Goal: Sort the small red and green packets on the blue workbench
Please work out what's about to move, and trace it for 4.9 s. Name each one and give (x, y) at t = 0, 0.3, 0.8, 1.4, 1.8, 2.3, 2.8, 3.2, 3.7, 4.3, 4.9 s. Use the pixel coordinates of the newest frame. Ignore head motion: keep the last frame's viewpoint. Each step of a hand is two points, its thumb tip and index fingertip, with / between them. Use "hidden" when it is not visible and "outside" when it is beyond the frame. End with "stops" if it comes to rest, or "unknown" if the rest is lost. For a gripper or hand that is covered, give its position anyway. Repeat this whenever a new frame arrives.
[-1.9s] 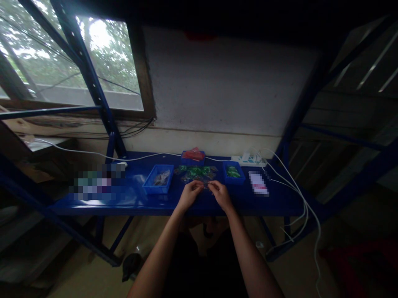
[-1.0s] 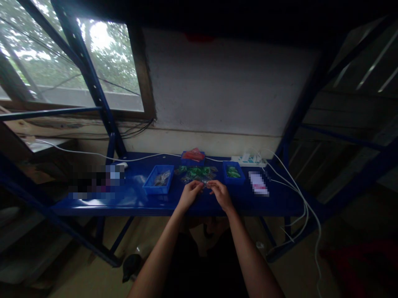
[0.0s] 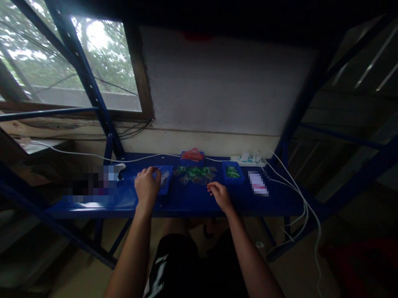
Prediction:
small clear plastic packet: hidden hidden (187, 181) (205, 184) (205, 187) stops
left hand: (159, 170)/(159, 170) (187, 181)/(189, 181) (187, 185)/(188, 187) (204, 183)/(203, 185) (205, 186)/(204, 189) (205, 187)/(205, 189) (206, 187)/(205, 186) (206, 187)/(206, 189) (207, 188)/(207, 190) (208, 189)/(206, 192) (206, 186)/(205, 188)

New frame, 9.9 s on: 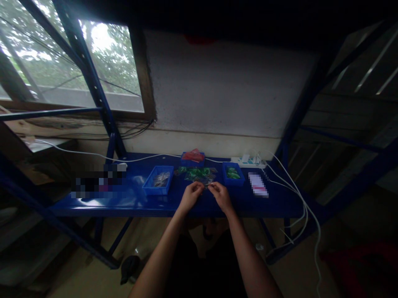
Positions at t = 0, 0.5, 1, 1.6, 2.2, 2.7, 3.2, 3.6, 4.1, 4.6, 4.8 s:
left hand: (205, 186)/(204, 189) (203, 184)/(204, 185) (204, 184)/(200, 182) (179, 175)/(179, 173) (199, 182)/(201, 184) (205, 189)/(204, 190) (206, 191)/(204, 194) (207, 191)/(206, 196) (207, 191)/(203, 196) (205, 189)/(205, 194) (205, 189)/(205, 193)
right hand: (209, 186)/(207, 186) (210, 187)/(207, 185) (214, 187)/(211, 183) (213, 186)/(210, 185) (211, 184)/(209, 183) (207, 187)/(206, 190) (204, 190)/(204, 191) (206, 188)/(206, 194) (206, 189)/(205, 194) (206, 188)/(206, 191) (206, 188)/(205, 190)

